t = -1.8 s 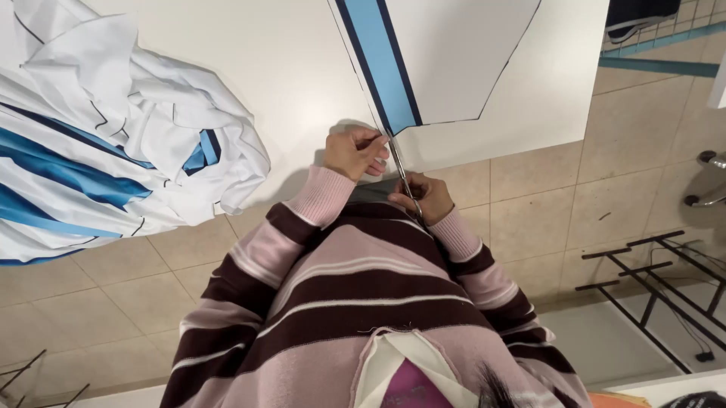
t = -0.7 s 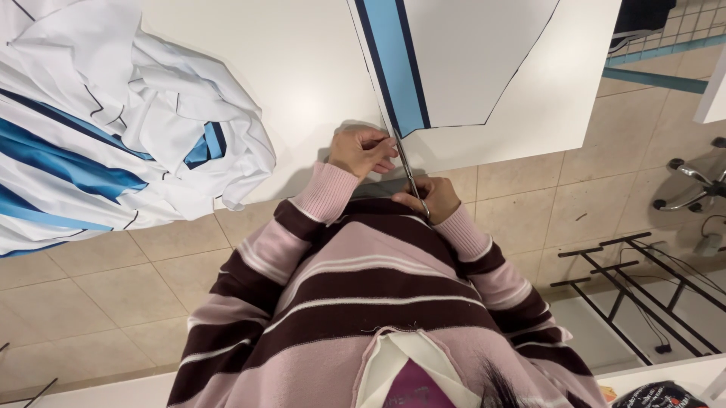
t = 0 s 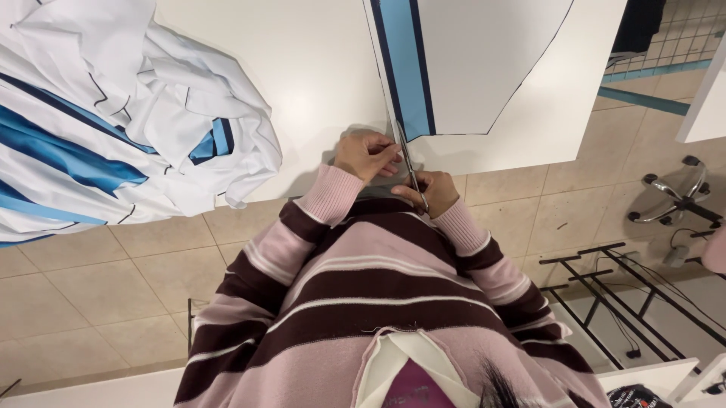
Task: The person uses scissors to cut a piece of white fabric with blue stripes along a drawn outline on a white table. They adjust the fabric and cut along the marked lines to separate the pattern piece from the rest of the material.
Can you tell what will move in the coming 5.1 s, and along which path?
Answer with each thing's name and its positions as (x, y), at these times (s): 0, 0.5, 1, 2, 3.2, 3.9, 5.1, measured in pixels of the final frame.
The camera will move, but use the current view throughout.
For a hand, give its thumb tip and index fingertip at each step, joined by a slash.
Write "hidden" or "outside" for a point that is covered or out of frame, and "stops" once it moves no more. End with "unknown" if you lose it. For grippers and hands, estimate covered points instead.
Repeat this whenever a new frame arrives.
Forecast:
metal scissors: (412, 172) (411, 163) (412, 159) (414, 138) (415, 122) (415, 108) (418, 83)
white sleeve piece with blue stripe: (459, 59) (462, 59) (464, 54) (483, 21) stops
thin white fabric strip: hidden hidden hidden (399, 122) (400, 115) (402, 115) (410, 141)
left hand: (397, 147)/(397, 150) (397, 153)/(399, 154) (396, 152)/(397, 156) (398, 157)/(400, 160) (402, 162)/(402, 165) (404, 164)/(404, 164) (413, 172)/(407, 171)
right hand: (393, 191)/(407, 199) (392, 178)/(401, 184) (394, 177)/(409, 186) (396, 157)/(407, 170) (397, 144)/(416, 155) (397, 128)/(417, 142) (394, 103)/(414, 123)

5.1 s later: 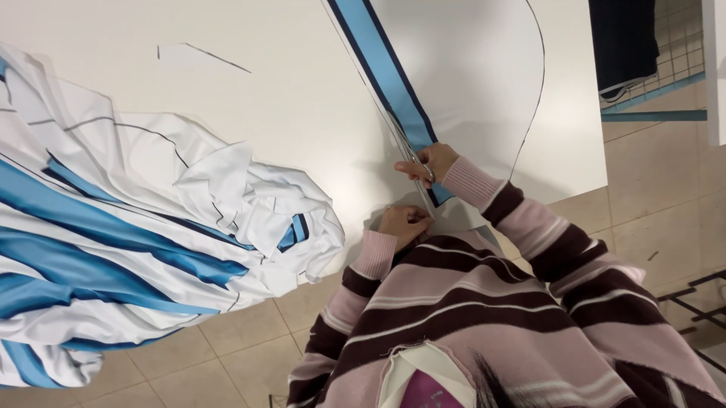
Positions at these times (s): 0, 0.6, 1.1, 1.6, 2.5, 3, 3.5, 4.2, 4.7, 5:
metal scissors: (411, 150) (411, 148) (410, 144) (432, 171) (396, 191) (381, 168) (382, 165) (370, 156) (371, 151) (365, 147)
white sleeve piece with blue stripe: (454, 85) (454, 85) (454, 85) (442, 81) (416, 91) stops
thin white fabric strip: (422, 195) (425, 198) (425, 196) (338, 159) (304, 165) (306, 162) (312, 162) (317, 161) stops
left hand: (430, 220)/(426, 221) (434, 224)/(430, 225) (436, 225)/(431, 225) (326, 196)/(313, 188) (354, 174)/(350, 170) (355, 176)/(351, 170) (357, 174)/(354, 172) stops
right hand: (395, 169)/(418, 180) (395, 166)/(420, 177) (394, 162)/(419, 168) (424, 194)/(431, 182) (388, 206)/(396, 208) (372, 186)/(385, 187) (374, 187)/(391, 186) (362, 178)/(381, 181) (364, 176)/(381, 175) (358, 171)/(378, 172)

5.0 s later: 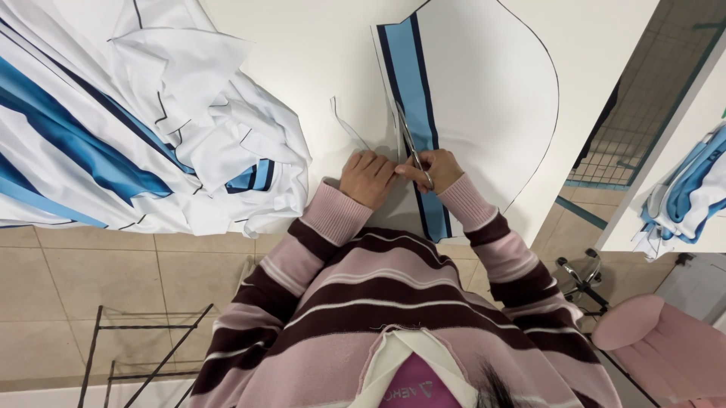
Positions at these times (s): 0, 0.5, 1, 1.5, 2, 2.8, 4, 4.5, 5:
metal scissors: (413, 150) (411, 141) (407, 125) (407, 119) (406, 111) (403, 95) (422, 88) (542, 124) (512, 110)
white sleeve piece with blue stripe: (471, 113) (471, 113) (471, 113) (471, 113) (471, 113) (471, 113) (471, 113) (444, 121) (452, 127)
thin white fabric strip: (356, 136) (360, 136) (360, 136) (360, 137) (359, 138) (357, 137) (368, 97) outside outside
left hand: (394, 174)/(392, 168) (395, 171)/(391, 167) (396, 170)/(393, 166) (396, 172)/(394, 169) (397, 172)/(396, 171) (399, 173)/(397, 170) (370, 127)/(378, 117) (383, 82)/(386, 49) (423, 158)/(425, 151)
right hand: (397, 170)/(411, 179) (396, 162)/(412, 171) (390, 146)/(403, 156) (389, 142)/(407, 154) (387, 136)/(402, 145) (382, 113)/(403, 131) (397, 101)/(411, 114) (522, 135)/(530, 124) (511, 132)/(517, 125)

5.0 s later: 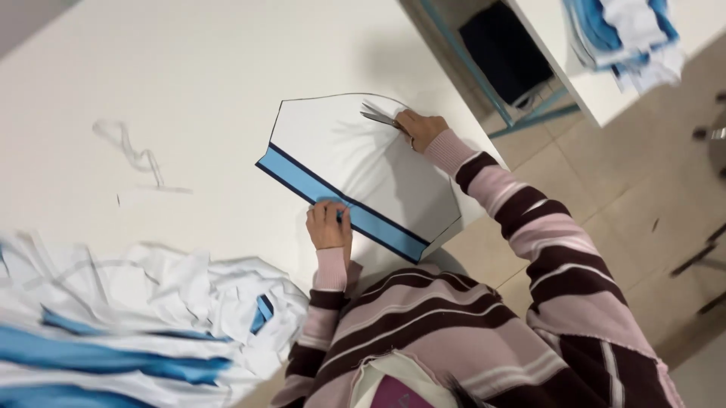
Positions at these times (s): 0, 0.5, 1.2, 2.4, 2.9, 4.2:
metal scissors: (388, 120) (564, 117) (665, 217) (360, 253) (284, 269) (598, 89)
white sleeve piece with blue stripe: (363, 170) (440, 153) (641, 100) outside stops
large white fabric with blue stripes: (130, 329) (130, 329) (130, 329) (130, 329) outside outside
thin white fabric strip: (127, 150) (127, 150) (127, 150) (127, 150) (127, 150) (181, 218)
left hand: (350, 213)/(344, 210) (429, 107)/(426, 95) outside (269, 349)/(267, 339) outside/(254, 407) (194, 206)/(154, 192)
right hand: (406, 130)/(403, 124) (542, 141)/(548, 135) (638, 214)/(638, 221) (360, 272)/(362, 264) (287, 284)/(289, 274) (530, 98)/(564, 82)

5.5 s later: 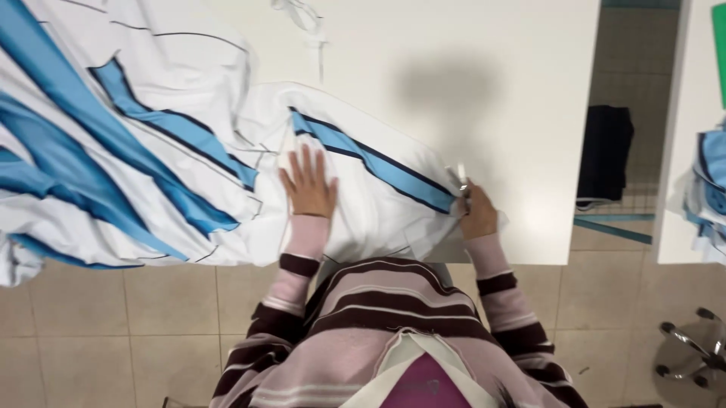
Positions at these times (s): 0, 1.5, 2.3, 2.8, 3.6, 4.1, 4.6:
metal scissors: (464, 190) (368, 168) (364, 151) (361, 152) (371, 157) (465, 206) (463, 198)
large white fabric with blue stripes: (142, 153) (115, 133) (115, 133) (115, 133) (58, 130) (130, 112) (130, 112)
white sleeve piece with blue stripe and wide margin: (380, 193) (462, 148) (462, 148) (462, 148) (462, 148) (458, 142) (486, 121)
left hand: (336, 179)/(317, 151) (340, 165)/(338, 153) (338, 163)/(337, 156) (334, 162)/(335, 155) (215, 150)/(206, 144) (344, 49)/outside (439, 108)/(453, 79)
right hand: (460, 196)/(470, 183) (350, 176)/(367, 191) (350, 155)/(366, 175) (350, 155)/(362, 175) (361, 172)/(367, 185) (446, 213)/(472, 195) (450, 214)/(472, 186)

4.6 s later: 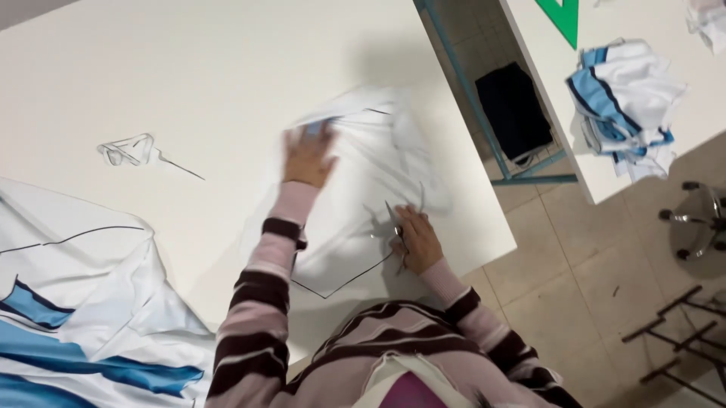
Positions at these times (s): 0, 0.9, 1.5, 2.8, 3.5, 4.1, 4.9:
metal scissors: (397, 227) (383, 193) outside (410, 184) (369, 261) (352, 257) (347, 251)
white sleeve piece with blue stripe and wide margin: (352, 187) (294, 168) (330, 148) (327, 188) (309, 196) (294, 183) (292, 179)
left hand: (338, 159)/(336, 131) (281, 248)/(282, 247) (152, 58)/(142, 33) (323, 240)/(318, 226) (328, 236)/(318, 225) (326, 237)/(311, 227) (326, 237)/(311, 229)
right hand: (395, 245)/(398, 214) (386, 200)/(388, 193) outside (403, 199)/(404, 183) (370, 277)/(372, 277) (343, 273)/(359, 277) (340, 270)/(359, 277)

